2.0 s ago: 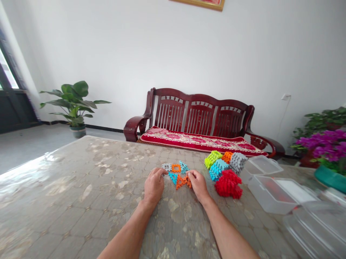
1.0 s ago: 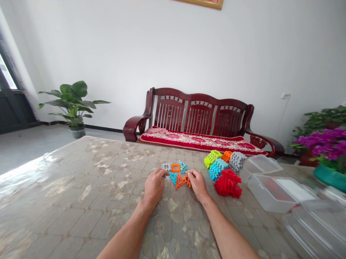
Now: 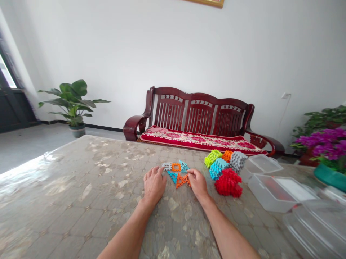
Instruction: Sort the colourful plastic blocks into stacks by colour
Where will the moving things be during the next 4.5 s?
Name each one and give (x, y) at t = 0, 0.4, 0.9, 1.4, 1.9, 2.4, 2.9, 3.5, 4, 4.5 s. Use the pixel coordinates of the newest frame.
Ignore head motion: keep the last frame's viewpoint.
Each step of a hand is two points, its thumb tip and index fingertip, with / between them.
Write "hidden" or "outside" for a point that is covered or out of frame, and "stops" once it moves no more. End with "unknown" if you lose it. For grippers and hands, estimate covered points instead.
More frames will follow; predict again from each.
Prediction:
orange square block: (176, 168) (176, 168) (176, 168) (176, 168) (173, 166) (177, 167) (187, 168) stops
left hand: (163, 176)/(164, 168) (173, 182)/(169, 169) (167, 179)/(170, 172) stops
right hand: (189, 174)/(186, 172) (188, 176)/(183, 175) (191, 174)/(187, 170) (176, 169)/(173, 163) (175, 169)/(169, 163) (177, 169)/(174, 164) (189, 169)/(187, 165) (186, 174)/(185, 162) (188, 176)/(185, 168) (190, 177)/(187, 170)

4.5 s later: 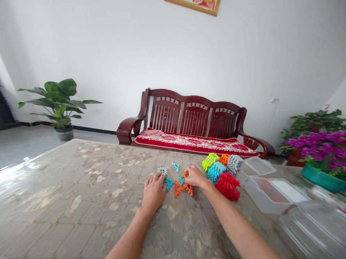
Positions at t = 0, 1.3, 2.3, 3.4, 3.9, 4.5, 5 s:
orange square block: (186, 174) (231, 146) (225, 156) stops
right hand: (188, 182)/(185, 175) (228, 150)/(228, 143) (226, 152)/(225, 150) (189, 189)/(185, 187) (191, 184)/(186, 183) (188, 180)/(183, 174) (190, 181)/(184, 178)

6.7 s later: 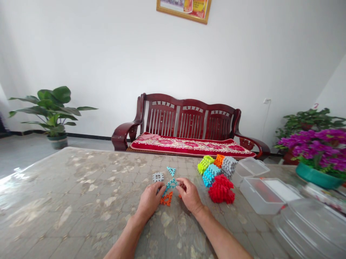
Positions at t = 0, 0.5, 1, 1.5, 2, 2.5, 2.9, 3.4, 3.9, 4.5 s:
light blue triangle block: (172, 183) (172, 183) (173, 183) (172, 184) (172, 183) (173, 182) (188, 164) (215, 168) (215, 169) (213, 170)
left hand: (165, 186)/(165, 193) (164, 185)/(163, 193) (164, 186)/(163, 194) (164, 186)/(163, 194) (164, 186)/(163, 194) (163, 186)/(166, 185) (161, 186)/(164, 186) (161, 186)/(165, 188) (161, 187)/(165, 188) (153, 185)/(158, 182)
right hand: (178, 187)/(175, 181) (178, 188)/(175, 183) (178, 188)/(174, 182) (178, 188)/(174, 182) (178, 188)/(175, 182) (179, 186)/(175, 181) (195, 169)/(193, 164) (222, 167)/(221, 168) (221, 166)/(219, 165) (173, 179)/(172, 176)

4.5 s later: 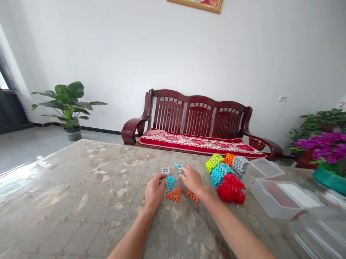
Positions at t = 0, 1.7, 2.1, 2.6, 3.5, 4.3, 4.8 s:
light blue triangle block: (179, 167) (224, 166) stops
bright blue triangle block: (171, 181) (171, 182) (171, 181) (170, 180) (173, 183) (174, 175) (177, 183)
right hand: (182, 175)/(180, 172) (230, 166)/(225, 161) (211, 164)/(205, 160) (172, 182)/(173, 180) (175, 186)/(172, 182) (180, 177)/(176, 174) (181, 185)/(178, 179)

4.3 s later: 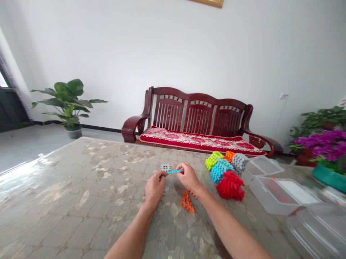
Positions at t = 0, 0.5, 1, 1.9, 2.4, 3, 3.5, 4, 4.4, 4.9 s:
bright blue triangle block: (174, 172) (177, 180) (176, 179) (197, 156) (227, 163) (225, 165) stops
orange triangle block: (194, 194) (194, 194) (194, 194) (194, 194) (194, 194) (194, 194) (188, 187) (189, 190) stops
grey square block: (165, 167) (165, 167) (165, 167) (165, 167) (165, 167) (165, 167) (165, 167) (165, 167) (171, 168) (183, 175)
left hand: (162, 177)/(167, 175) (162, 177)/(167, 175) (162, 177)/(167, 175) (163, 178)/(168, 176) (163, 177)/(167, 176) (162, 177)/(167, 175) (159, 177)/(160, 168) (167, 177)/(160, 166) (173, 177)/(171, 167) (182, 184)/(183, 174)
right hand: (180, 174)/(176, 171) (181, 182)/(178, 176) (183, 179)/(181, 180) (204, 158)/(202, 156) (232, 162)/(232, 164) (212, 169)/(209, 170) (188, 190)/(185, 181) (193, 182)/(188, 177) (193, 181)/(188, 177) (196, 180)/(192, 175)

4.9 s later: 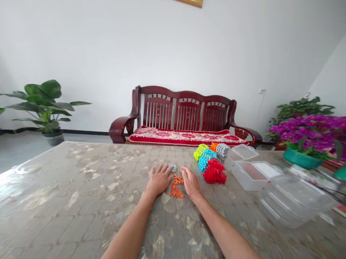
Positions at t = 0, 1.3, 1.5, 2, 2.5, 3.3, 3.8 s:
orange triangle block: (178, 180) (180, 188) stops
grey square block: (172, 168) (178, 176) (177, 176) (177, 174) (178, 172) (170, 196) (170, 197)
left hand: (172, 176)/(173, 167) (171, 178)/(176, 171) (171, 179)/(176, 171) (171, 178)/(175, 168) (175, 173)/(174, 165) (171, 168)/(171, 165) (162, 163)/(162, 162)
right hand: (184, 171)/(180, 167) (184, 177)/(180, 168) (182, 177)/(180, 167) (182, 178)/(178, 167) (182, 178)/(178, 167) (187, 178)/(182, 170) (173, 204)/(168, 184)

